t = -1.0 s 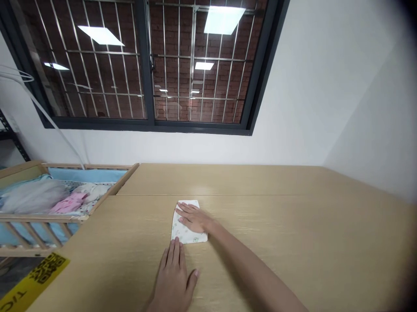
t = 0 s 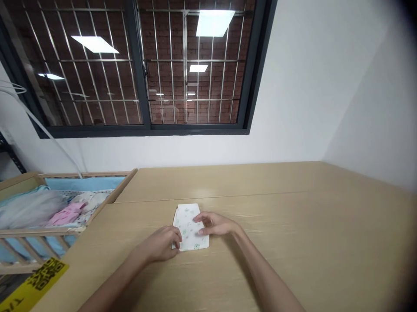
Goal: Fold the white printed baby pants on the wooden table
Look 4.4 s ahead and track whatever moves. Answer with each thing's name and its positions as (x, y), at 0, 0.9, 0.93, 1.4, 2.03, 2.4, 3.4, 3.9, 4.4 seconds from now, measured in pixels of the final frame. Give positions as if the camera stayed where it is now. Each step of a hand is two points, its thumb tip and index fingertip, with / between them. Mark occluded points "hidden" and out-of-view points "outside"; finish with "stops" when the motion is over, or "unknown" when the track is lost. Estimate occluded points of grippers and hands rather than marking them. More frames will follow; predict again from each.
white printed baby pants: (190, 227) (188, 213) (188, 214) (189, 212) (187, 211) (187, 211) (189, 213) (187, 209) (191, 220)
left hand: (175, 252)/(178, 252) (180, 217)/(181, 219) (180, 216)/(181, 217) (177, 215)/(174, 208) (194, 218)/(188, 203) (187, 217)/(178, 204) (186, 224)/(184, 207) (179, 214)/(181, 209) (185, 228)/(184, 218)
right hand: (200, 236)/(194, 222) (197, 211)/(193, 209) (197, 210)/(194, 209) (199, 209)/(202, 202) (186, 221)/(184, 205) (190, 217)/(192, 205) (199, 224)/(194, 207) (198, 203)/(198, 201) (189, 209)/(191, 200)

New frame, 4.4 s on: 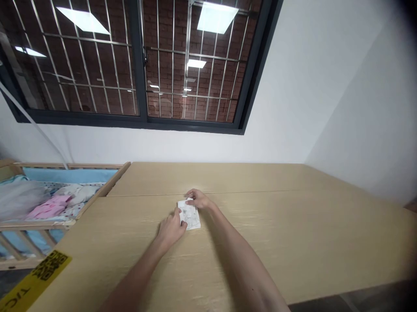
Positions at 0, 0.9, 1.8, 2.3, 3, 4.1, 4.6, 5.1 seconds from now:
white printed baby pants: (189, 214) (190, 209) (190, 209) (190, 209) (196, 209) hidden hidden outside
left hand: (181, 221)/(180, 212) (212, 250)/(198, 230) (203, 235)/(190, 216) (202, 234)/(191, 216) (187, 208)/(184, 213) unknown
right hand: (185, 203)/(187, 195) (178, 224)/(173, 211) (184, 206)/(181, 196) (196, 191)/(195, 188) (192, 202)/(193, 199) unknown

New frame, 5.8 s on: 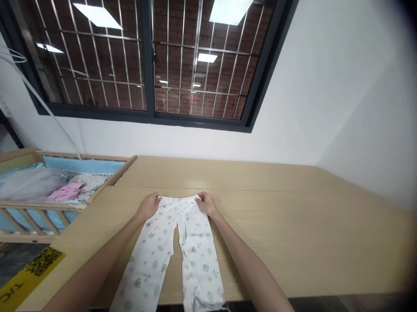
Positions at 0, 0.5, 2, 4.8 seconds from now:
white printed baby pants: (177, 227) (179, 223) (180, 218) (158, 222)
left hand: (160, 197)/(161, 200) (167, 211)/(168, 202) (232, 272)/(221, 270) (149, 269)/(150, 257)
right hand: (197, 198)/(197, 198) (199, 206)/(191, 202) (202, 187)/(202, 189) (174, 193)/(173, 190)

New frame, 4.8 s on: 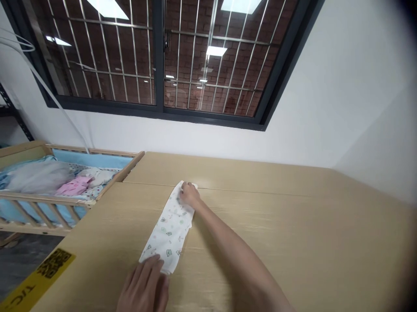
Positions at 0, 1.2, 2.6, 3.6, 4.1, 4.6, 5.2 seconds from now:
white printed baby pants: (171, 227) (196, 225) (196, 225) (207, 233) (221, 234) (203, 220) (207, 219)
right hand: (183, 193)/(182, 190) (171, 250)/(161, 231) (189, 197)/(185, 188) (206, 276)/(201, 275) (218, 213)/(214, 217) (205, 196)/(203, 199) (181, 248)/(170, 234)

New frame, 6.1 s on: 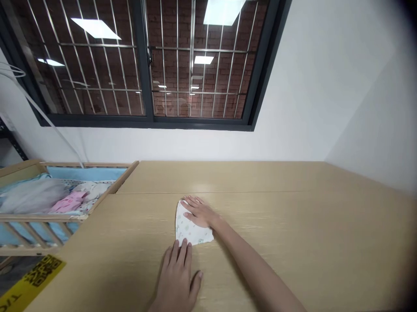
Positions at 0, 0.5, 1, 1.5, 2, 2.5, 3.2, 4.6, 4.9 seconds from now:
white printed baby pants: (192, 225) (194, 223) (194, 215) (189, 208) (190, 207) (191, 206) (191, 206) (191, 214) (191, 213)
left hand: (196, 272)/(193, 244) (178, 245)/(184, 246) (184, 215)/(183, 221) (181, 206)/(177, 197) (179, 208)/(177, 202) (195, 213)/(189, 198) (191, 218)/(181, 198) (184, 219)/(182, 211) (186, 219)/(181, 217)
right hand: (185, 214)/(181, 202) (199, 208)/(195, 206) (207, 235)/(197, 220) (200, 204)/(198, 204) (201, 204)/(204, 199) (185, 216)/(184, 199) (195, 210)/(199, 197) (192, 200)/(194, 194) (190, 199)/(193, 193)

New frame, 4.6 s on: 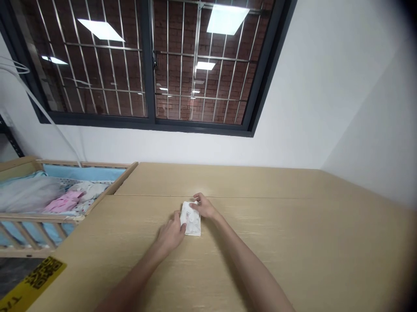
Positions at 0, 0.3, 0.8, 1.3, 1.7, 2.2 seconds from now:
left hand: (183, 223)/(181, 215) (185, 223)/(181, 220) (206, 247)/(202, 229) (203, 243)/(193, 227) (193, 228)/(190, 228) (185, 218)/(179, 221)
right hand: (191, 204)/(194, 198) (189, 203)/(192, 197) (178, 230)/(169, 222) (186, 217)/(182, 207) (190, 208)/(188, 199) (196, 207)/(196, 204)

